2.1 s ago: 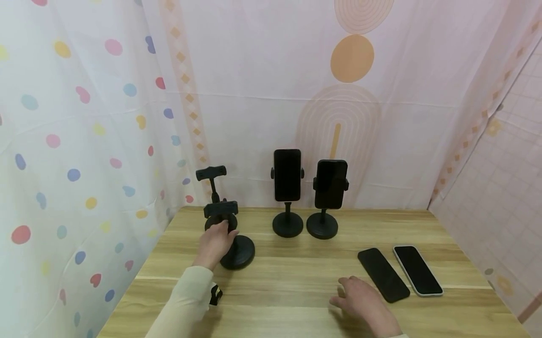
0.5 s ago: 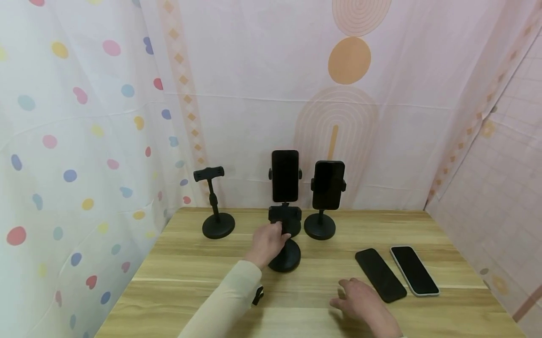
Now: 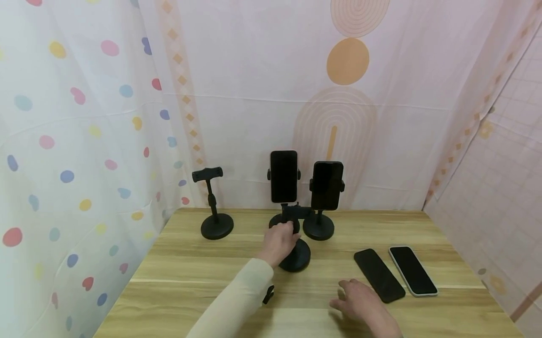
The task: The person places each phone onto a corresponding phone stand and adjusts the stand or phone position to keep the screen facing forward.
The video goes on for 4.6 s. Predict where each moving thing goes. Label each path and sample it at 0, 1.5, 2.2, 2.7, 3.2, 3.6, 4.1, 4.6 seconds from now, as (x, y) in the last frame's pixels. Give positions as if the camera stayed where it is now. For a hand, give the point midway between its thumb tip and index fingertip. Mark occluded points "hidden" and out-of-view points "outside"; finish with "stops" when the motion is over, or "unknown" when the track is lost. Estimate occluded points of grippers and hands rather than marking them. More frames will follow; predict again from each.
black phone stand: (296, 238) (309, 233) stops
left hand: (284, 233) (296, 229) (295, 230) (292, 235) (288, 232) (285, 228) (285, 220) (289, 210)

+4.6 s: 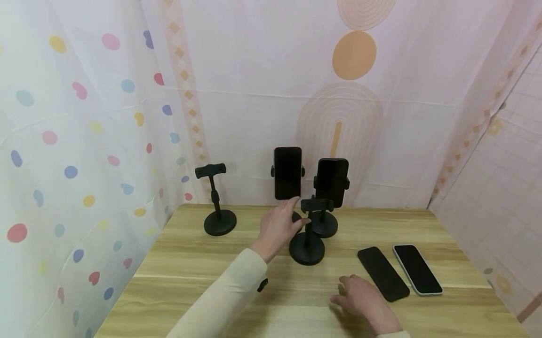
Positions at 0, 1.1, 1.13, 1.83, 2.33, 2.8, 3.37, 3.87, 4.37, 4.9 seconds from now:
left hand: (292, 208) (307, 204) (307, 204) (307, 204) (306, 204) (306, 203) (307, 201) stops

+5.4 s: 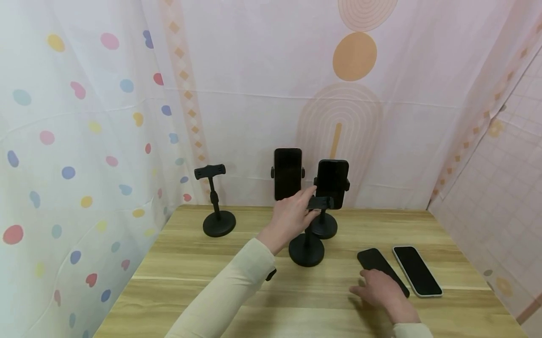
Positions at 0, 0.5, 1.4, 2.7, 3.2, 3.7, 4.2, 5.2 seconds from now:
left hand: (305, 199) (301, 200) (292, 204) (290, 205) (291, 204) (292, 204) (292, 204) (297, 205)
right hand: (341, 280) (350, 278) (365, 279) (370, 285) stops

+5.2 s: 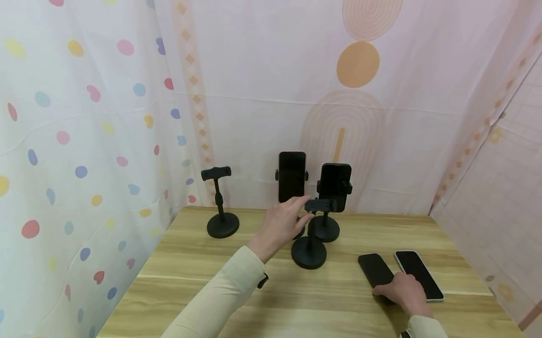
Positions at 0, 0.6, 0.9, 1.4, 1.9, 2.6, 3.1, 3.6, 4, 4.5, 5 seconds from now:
black smartphone: (379, 276) (374, 273) (370, 270) (366, 265) (365, 255) (368, 239) (368, 228) (367, 222) (362, 219) (349, 213) (333, 209)
right hand: (369, 289) (362, 288) (359, 285) (356, 281) (355, 269) (356, 251) (356, 240) (354, 234) (349, 230) (334, 226) (321, 222)

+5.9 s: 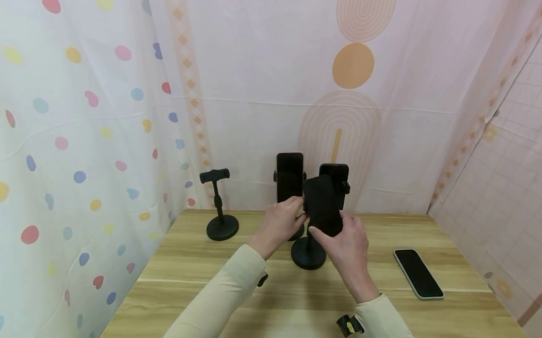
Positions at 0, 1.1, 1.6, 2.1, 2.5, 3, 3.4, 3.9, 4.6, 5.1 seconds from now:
right hand: (312, 220) (305, 220) (307, 217) (307, 217) (307, 217) (307, 217) (308, 217) (307, 218) (313, 215) (315, 200)

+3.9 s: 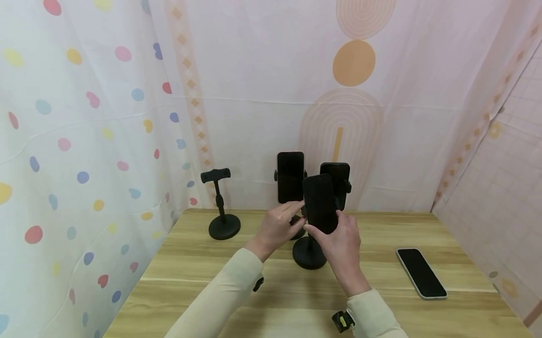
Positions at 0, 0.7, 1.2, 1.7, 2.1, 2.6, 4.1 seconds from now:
right hand: (308, 218) (313, 214) (316, 200) (313, 201) (309, 203) (310, 203) (308, 207)

